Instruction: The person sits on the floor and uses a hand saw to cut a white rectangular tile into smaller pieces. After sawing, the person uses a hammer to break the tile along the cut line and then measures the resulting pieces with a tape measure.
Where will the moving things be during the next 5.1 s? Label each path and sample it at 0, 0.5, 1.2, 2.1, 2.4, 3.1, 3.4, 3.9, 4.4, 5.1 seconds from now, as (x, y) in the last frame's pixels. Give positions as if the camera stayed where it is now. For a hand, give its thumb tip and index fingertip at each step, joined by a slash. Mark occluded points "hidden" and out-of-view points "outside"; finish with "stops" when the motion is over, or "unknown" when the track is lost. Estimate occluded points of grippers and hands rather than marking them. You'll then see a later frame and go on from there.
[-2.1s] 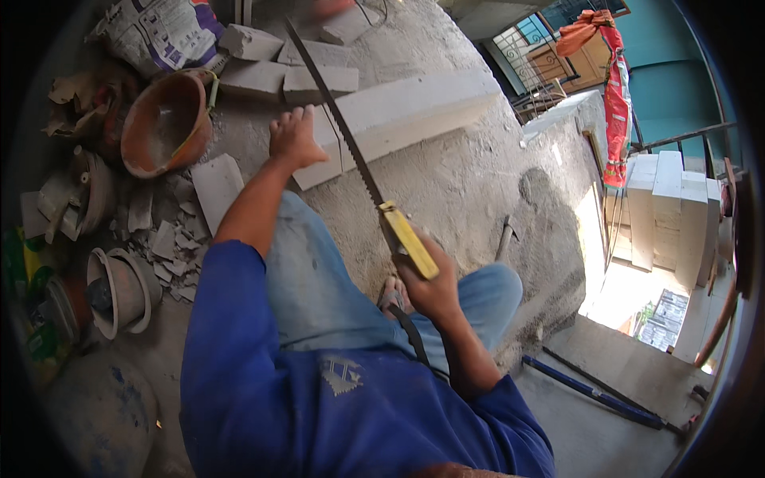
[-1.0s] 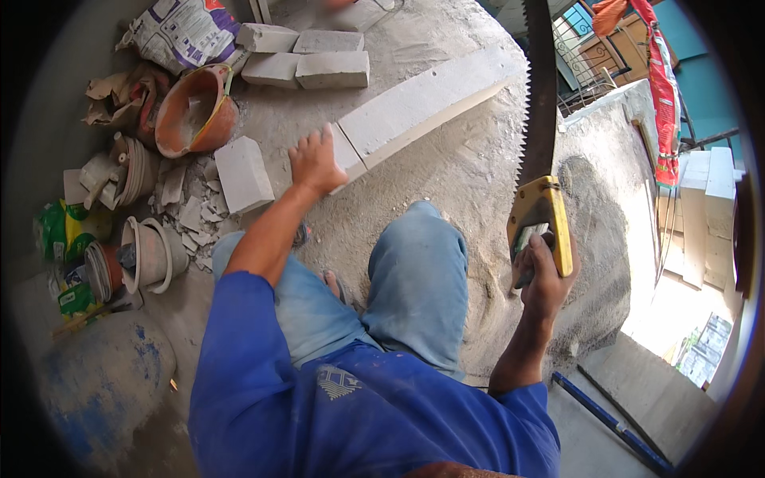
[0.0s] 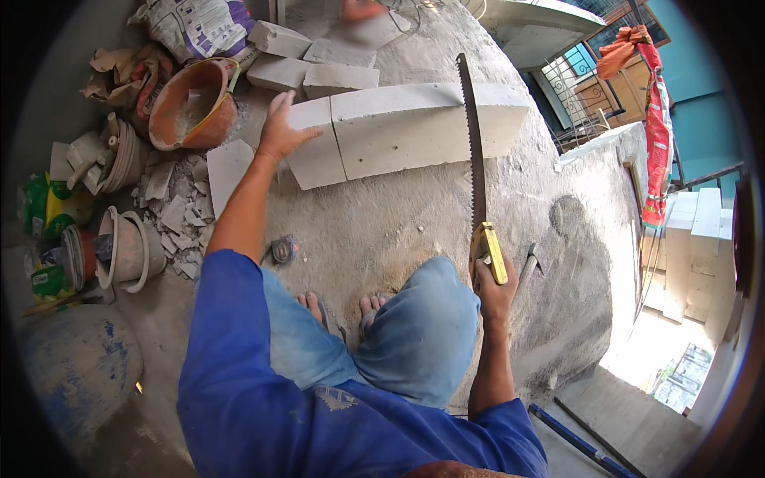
hand saw with yellow handle: (478, 179) (469, 152) (451, 156) (426, 172) (414, 171) (395, 145) (414, 138) (415, 153) (331, 173) (327, 173)
long white block: (410, 129) (401, 122) (403, 144) (403, 143) (399, 141) (385, 129) (379, 126) (351, 107) (358, 93) (354, 99)
left hand: (318, 132)/(288, 89) (309, 124)/(306, 122) (309, 169)/(316, 171) (309, 193)/(341, 202) (298, 181)/(330, 193) (372, 219)/(313, 191) (354, 215)/(309, 177) (280, 164)/(266, 115) (289, 160)/(268, 110) (290, 160)/(274, 116)
right hand: (480, 264)/(492, 247) (473, 229)/(479, 218) (461, 216)/(467, 204) (450, 254)/(455, 235) (437, 249)/(442, 229) (434, 230)/(434, 209) (455, 230)/(461, 207) (440, 277)/(457, 234) (366, 263)/(375, 229) (366, 256)/(370, 227)

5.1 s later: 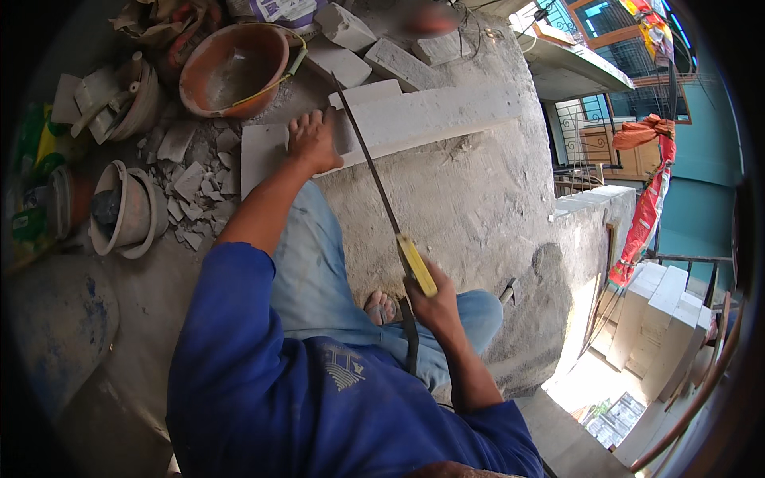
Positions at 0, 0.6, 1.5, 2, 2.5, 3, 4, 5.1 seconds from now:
hand saw with yellow handle: (384, 197) (392, 218) (382, 209) (385, 216) (388, 222) (390, 224) (389, 219) (386, 205)
right hand: (406, 281)/(411, 256) (416, 305)/(421, 280) (403, 302)/(409, 276) (410, 309)/(415, 285) (412, 306)/(415, 286) (410, 319)/(417, 292) (408, 310)/(413, 284) (405, 290)/(410, 264)

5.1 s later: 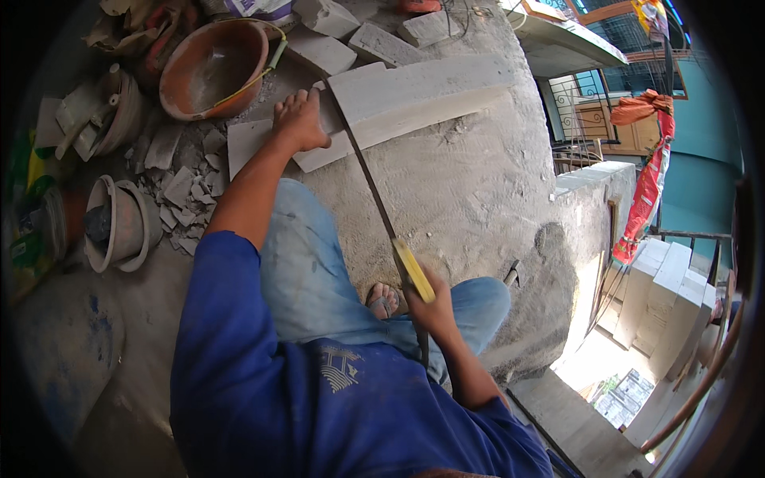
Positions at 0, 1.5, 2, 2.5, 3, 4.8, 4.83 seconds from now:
hand saw with yellow handle: (377, 197) (452, 180) (528, 250) (483, 261) (473, 272) stops
long white block: (404, 103) (393, 105) (404, 110) (409, 106) (407, 107) (445, 197) (444, 197)
left hand: (325, 141)/(312, 90) (320, 140)/(307, 87) (337, 155)/(319, 90) (369, 136)/(362, 77) (338, 151)/(325, 87) (354, 230)/(360, 175) (352, 227)/(359, 171)
right hand: (404, 283)/(407, 256) (456, 295)/(473, 260) (501, 302)/(515, 292) (447, 312)/(466, 305) (460, 238)/(493, 204) (455, 207)/(449, 167) (456, 209)/(455, 172)

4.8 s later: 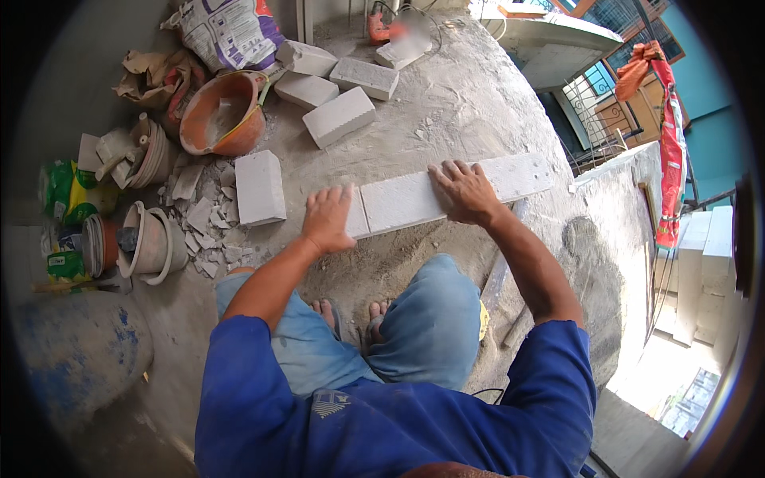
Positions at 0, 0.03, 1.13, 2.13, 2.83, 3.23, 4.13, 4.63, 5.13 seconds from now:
hand saw with yellow handle: (495, 281) (495, 281) (518, 288) (490, 255) (405, 248) (391, 225) stops
long white block: (436, 195) (435, 195) (429, 197) (420, 176) stops
left hand: (349, 239)/(348, 184) (347, 236)/(347, 181) (328, 236)/(315, 189) (335, 190)/(333, 192) (356, 225)/(337, 224) stops
right hand: (452, 207)/(435, 165) (453, 208)/(441, 168) (489, 344)/(497, 342) (494, 340)/(498, 348) (445, 335)/(456, 338) (423, 297)/(434, 298) (424, 303)/(432, 304) (424, 296)/(431, 295) (423, 301)/(427, 296)

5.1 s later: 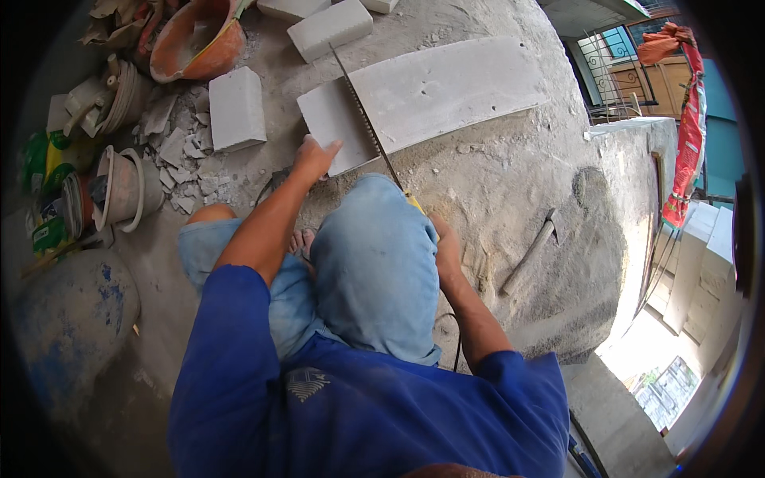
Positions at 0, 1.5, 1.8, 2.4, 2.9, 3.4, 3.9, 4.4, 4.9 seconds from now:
hand saw with yellow handle: (380, 146) (374, 139) (389, 182) (377, 138) (371, 135) (372, 137) (366, 132) (365, 125) (374, 143)
left hand: (343, 144)/(319, 148) (338, 142)/(316, 144) (336, 144)/(315, 147) (335, 138)/(313, 143) (338, 139)/(317, 143) (333, 138)/(312, 142) (329, 136)/(308, 141) (333, 139)/(313, 143) (335, 144)/(315, 148)
right hand: (417, 235)/(422, 230) (412, 231)/(413, 227) (428, 283)/(434, 278) (414, 232)/(413, 231) (414, 243)/(415, 240) (413, 239)/(411, 237) (403, 226)/(400, 216) (404, 229)/(404, 225) (406, 226)/(414, 221)

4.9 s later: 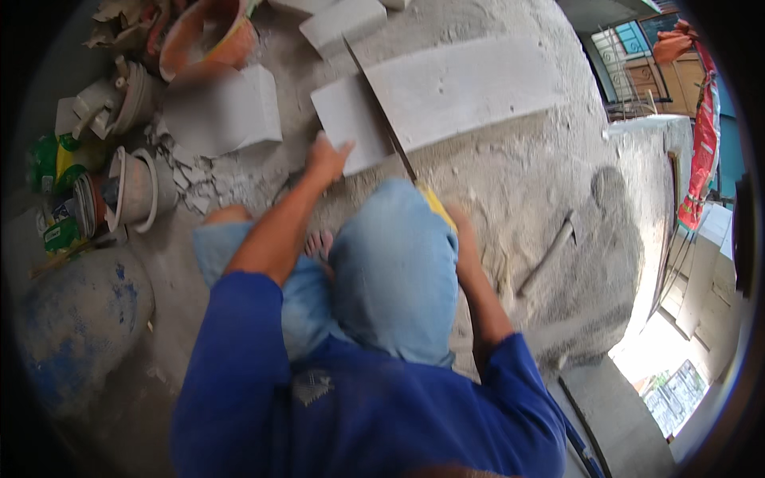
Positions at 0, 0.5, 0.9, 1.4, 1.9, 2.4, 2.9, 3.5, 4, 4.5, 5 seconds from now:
hand saw with yellow handle: (398, 143) (400, 145) (527, 237) (502, 174) stops
hatchet-style hammer: (549, 252) (549, 252) (549, 252) (555, 251) (562, 237) (602, 218) (469, 137) (482, 134) (466, 78) (393, 122) (396, 127)
left hand: (356, 142)/(334, 145) (354, 142)/(333, 142) (348, 138)/(329, 139) (308, 123)/(324, 129) (320, 128)/(335, 138) (328, 133)/(336, 135) (332, 125)/(334, 138) (335, 114)/(358, 114) (356, 94)/(358, 96) stops
right hand: (428, 228)/(436, 223) (431, 242)/(437, 240) (482, 298)/(490, 308) (522, 273)/(533, 271) (557, 249)/(549, 254) (563, 222)/(571, 222) (462, 179)/(476, 186) (475, 182)/(487, 183) (468, 98)/(468, 127) (401, 150)/(407, 168) (407, 155)/(417, 170)

